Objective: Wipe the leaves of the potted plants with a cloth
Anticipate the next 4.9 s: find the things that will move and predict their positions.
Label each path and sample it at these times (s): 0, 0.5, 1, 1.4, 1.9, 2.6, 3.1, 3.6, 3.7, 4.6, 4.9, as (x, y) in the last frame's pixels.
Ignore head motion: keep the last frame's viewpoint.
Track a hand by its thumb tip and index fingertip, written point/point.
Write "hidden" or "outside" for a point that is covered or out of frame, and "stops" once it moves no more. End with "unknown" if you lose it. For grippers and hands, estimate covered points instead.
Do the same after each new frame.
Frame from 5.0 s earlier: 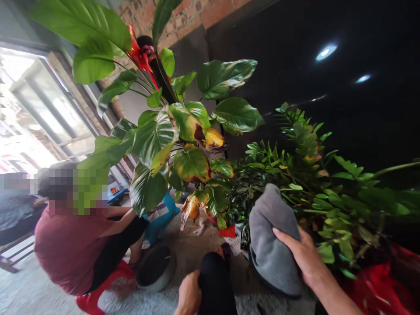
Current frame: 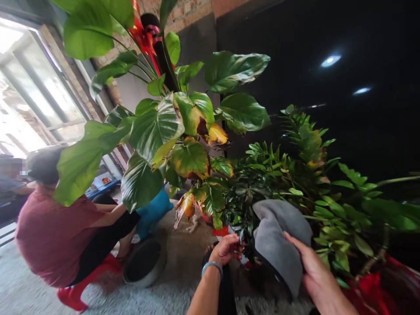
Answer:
grey cloth: (281, 242) (255, 237) (260, 270) (250, 273) (246, 267) (253, 233) (262, 242) (271, 254) (272, 254) (282, 279) (239, 249)
left hand: (240, 239)/(240, 240) (243, 238)/(245, 240) (232, 242)/(234, 235) (245, 279)/(243, 272) (247, 275)/(239, 256) (250, 235)/(247, 228) (260, 246)/(258, 241) (281, 254)/(272, 240) (281, 253)/(273, 241) (278, 292)/(276, 271) (240, 232)/(240, 230)
right hand: (280, 237)/(279, 238) (257, 236)/(256, 233) (260, 264)/(258, 262) (248, 270)/(249, 256) (283, 242)/(286, 235) (272, 235)/(271, 239) (274, 235)/(272, 242) (269, 231)/(263, 237) (270, 229)/(263, 236) (276, 237)/(271, 238) (276, 236)/(281, 249)

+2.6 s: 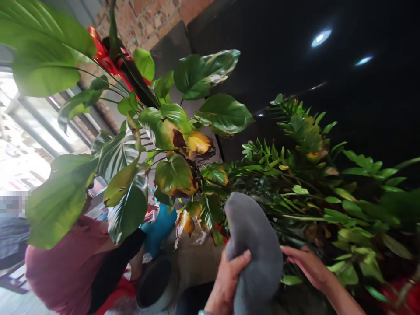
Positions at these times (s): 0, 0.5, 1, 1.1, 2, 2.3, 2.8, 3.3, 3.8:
grey cloth: (255, 251) (267, 262) (281, 274) (282, 274) (292, 314) (240, 274) (243, 272) (246, 270) (262, 268)
left hand: (250, 256)/(249, 244) (263, 269)/(263, 259) (292, 274)/(280, 255) (291, 273)/(281, 255) outside/(285, 302) (238, 253)/(241, 248) (231, 242)/(237, 240) (238, 245)/(244, 242) (253, 247)/(260, 243)
right hand: (279, 249)/(280, 252) (281, 250)/(281, 256) (276, 243)/(271, 250) (277, 242)/(270, 249) (284, 252)/(279, 252) (284, 250)/(292, 265) (288, 238)/(285, 252) (283, 244)/(281, 252) (283, 245)/(280, 251)

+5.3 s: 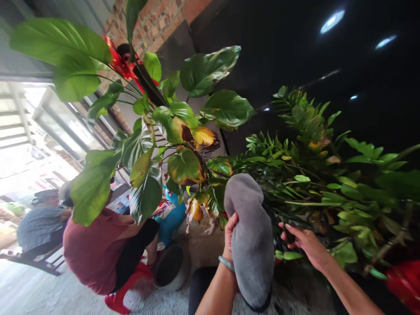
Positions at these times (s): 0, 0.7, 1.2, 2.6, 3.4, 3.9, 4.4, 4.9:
grey cloth: hidden (272, 266) (262, 256) (260, 245) (292, 276) (265, 240) (261, 237) (247, 242)
right hand: (283, 226)/(278, 228) (284, 227)/(280, 231) (284, 228)/(280, 230) (284, 232)/(280, 233) (279, 239)/(297, 249) (297, 217)/(303, 226) (288, 231)/(294, 236) (288, 234)/(296, 239)

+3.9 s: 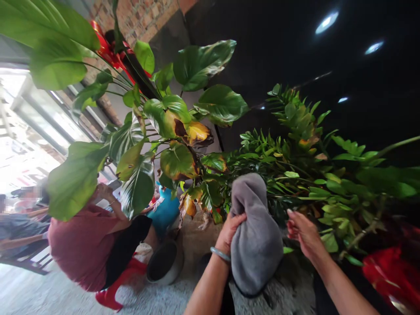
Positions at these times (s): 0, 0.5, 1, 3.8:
grey cloth: (255, 234) (251, 231) (238, 236) (266, 265)
left hand: (250, 221)/(249, 212) (247, 217)/(249, 215) (240, 229)/(241, 230) (257, 250)/(260, 238)
right hand: (285, 212)/(291, 220) (277, 225)/(283, 230) (276, 227)/(283, 233) (276, 232)/(284, 239)

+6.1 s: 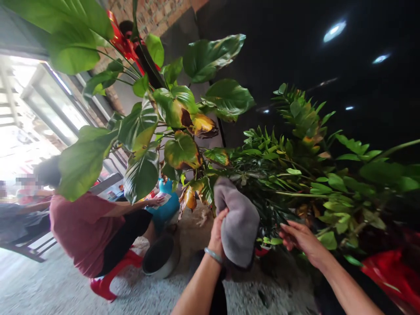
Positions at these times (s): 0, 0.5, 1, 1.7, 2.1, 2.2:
grey cloth: (237, 221) (232, 220) (238, 230) (252, 247) (270, 266) (264, 266)
left hand: (234, 213)/(235, 215) (229, 211)/(233, 213) (232, 216)/(236, 218) (244, 230)/(246, 232) (251, 238)/(259, 238) (246, 232)/(250, 230)
right hand: (276, 226)/(282, 231) (276, 228)/(282, 231) (275, 226)/(280, 231) (276, 226)/(281, 231) (268, 243)/(261, 239) (261, 254)/(254, 241)

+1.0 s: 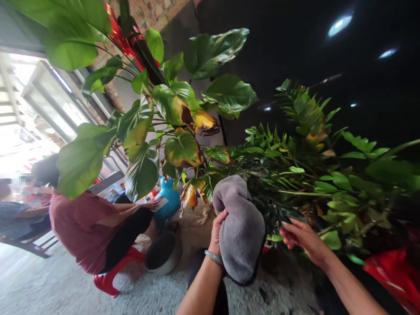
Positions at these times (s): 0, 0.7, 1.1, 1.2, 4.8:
grey cloth: (240, 228) (253, 246) (271, 264) (265, 264) (265, 226)
left hand: (233, 214)/(237, 216) (245, 229)/(248, 230) (252, 236)/(260, 236) (247, 231)/(252, 228) (242, 212)/(245, 218)
right hand: (276, 225)/(282, 229) (278, 224)/(283, 230) (270, 241)/(262, 237) (262, 253)/(255, 239) (262, 225)/(264, 224)

